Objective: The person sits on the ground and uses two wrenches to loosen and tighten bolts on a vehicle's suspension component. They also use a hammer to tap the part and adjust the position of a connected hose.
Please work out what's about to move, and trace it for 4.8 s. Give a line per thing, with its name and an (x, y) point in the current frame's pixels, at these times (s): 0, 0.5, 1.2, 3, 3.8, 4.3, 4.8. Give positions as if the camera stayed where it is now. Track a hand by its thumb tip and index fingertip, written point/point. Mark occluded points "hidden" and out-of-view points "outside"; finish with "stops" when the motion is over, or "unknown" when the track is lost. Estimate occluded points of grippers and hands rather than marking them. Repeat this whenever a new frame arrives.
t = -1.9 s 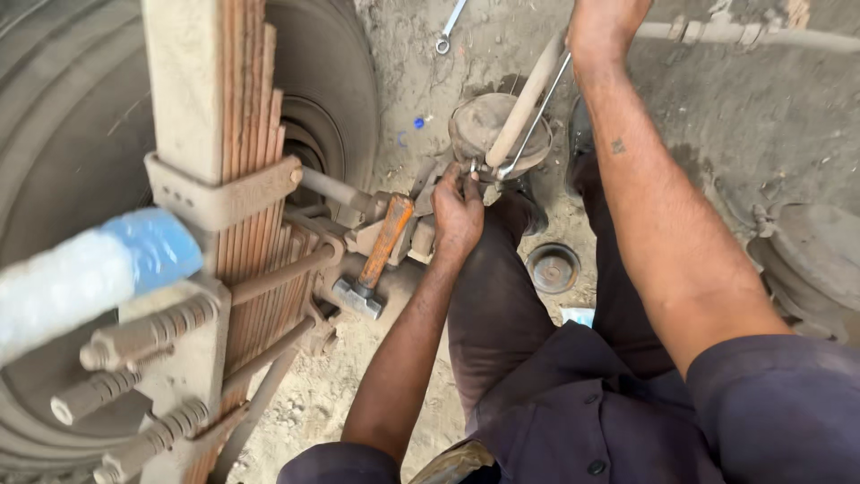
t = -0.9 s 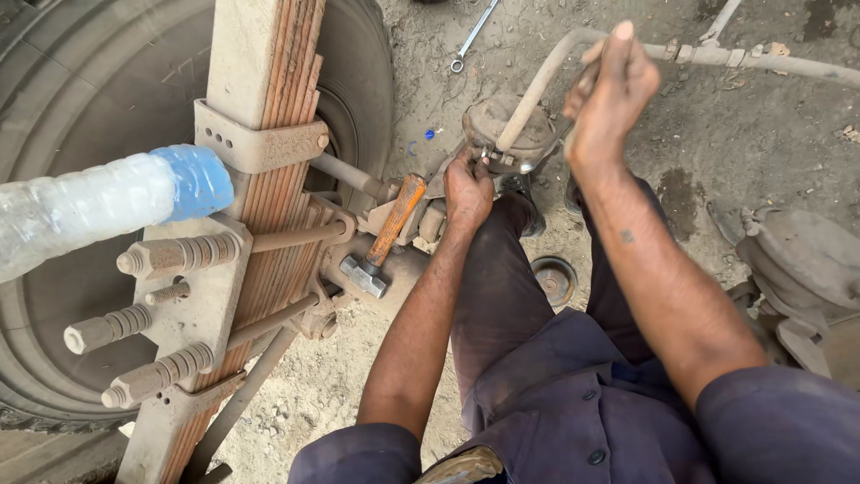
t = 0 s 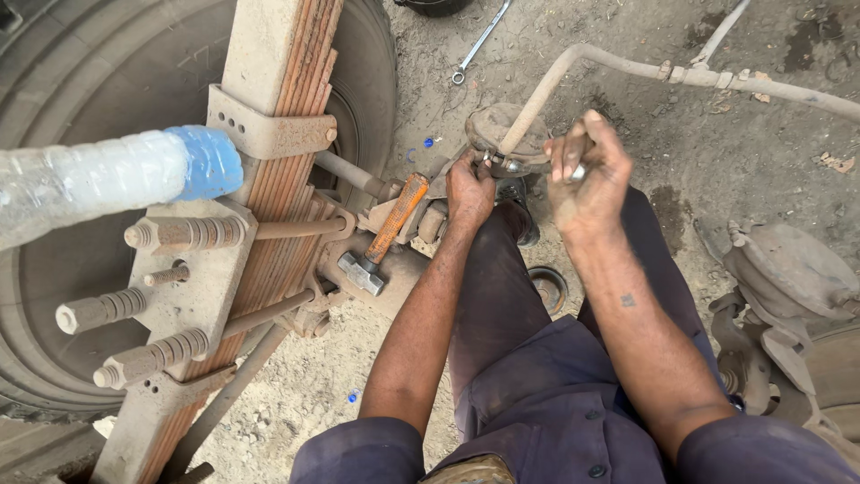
long offset ring wrench: (554, 169) (537, 168) (538, 144) (545, 118) (587, 117) (541, 163) (546, 151)
right hand: (588, 121)/(578, 147) (549, 111)/(549, 115) (546, 86)/(543, 112) (618, 55)/(604, 65) (586, 96)/(572, 131) (534, 140)/(532, 156) (540, 128)/(525, 134)

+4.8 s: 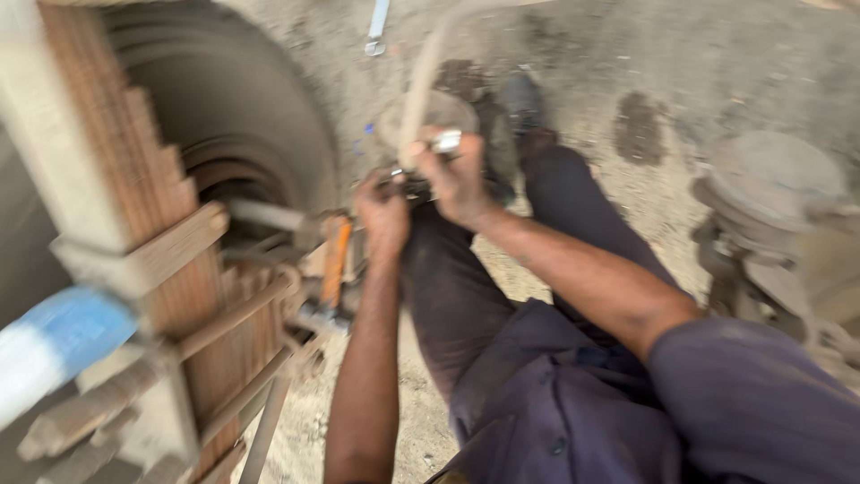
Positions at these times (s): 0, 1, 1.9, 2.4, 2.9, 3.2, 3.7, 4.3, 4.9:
long offset ring wrench: (435, 161) hidden (414, 126) (447, 81) (448, 86) (449, 89) (446, 92) (466, 169) (434, 242)
right hand: (416, 145)/(408, 151) (393, 72)/(393, 80) (402, 46)/(397, 48) outside unknown

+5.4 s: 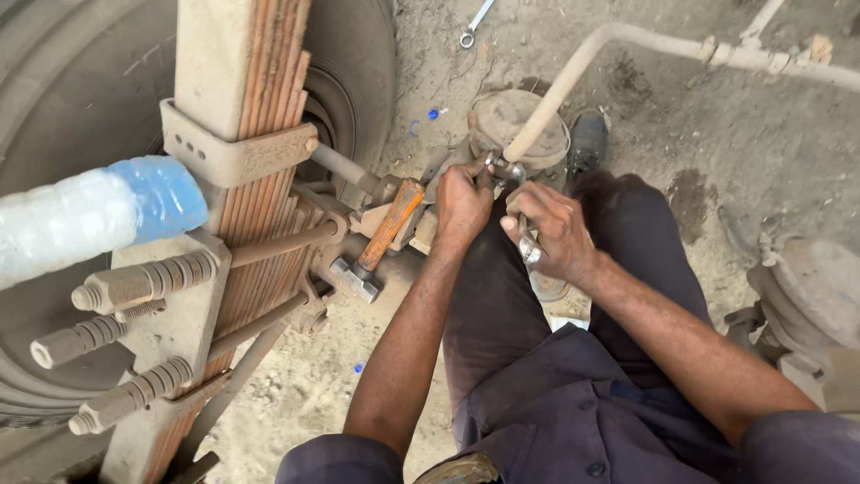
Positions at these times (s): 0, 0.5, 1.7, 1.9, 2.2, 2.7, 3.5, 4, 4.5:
long offset ring wrench: (523, 219) (513, 208) (555, 112) (559, 102) (573, 102) (587, 107) (518, 221) (510, 220) (535, 220)
short steel wrench: (485, 165) (486, 161) (484, 161) (484, 159) (488, 161) (484, 161) (483, 158) (479, 160) (473, 148)

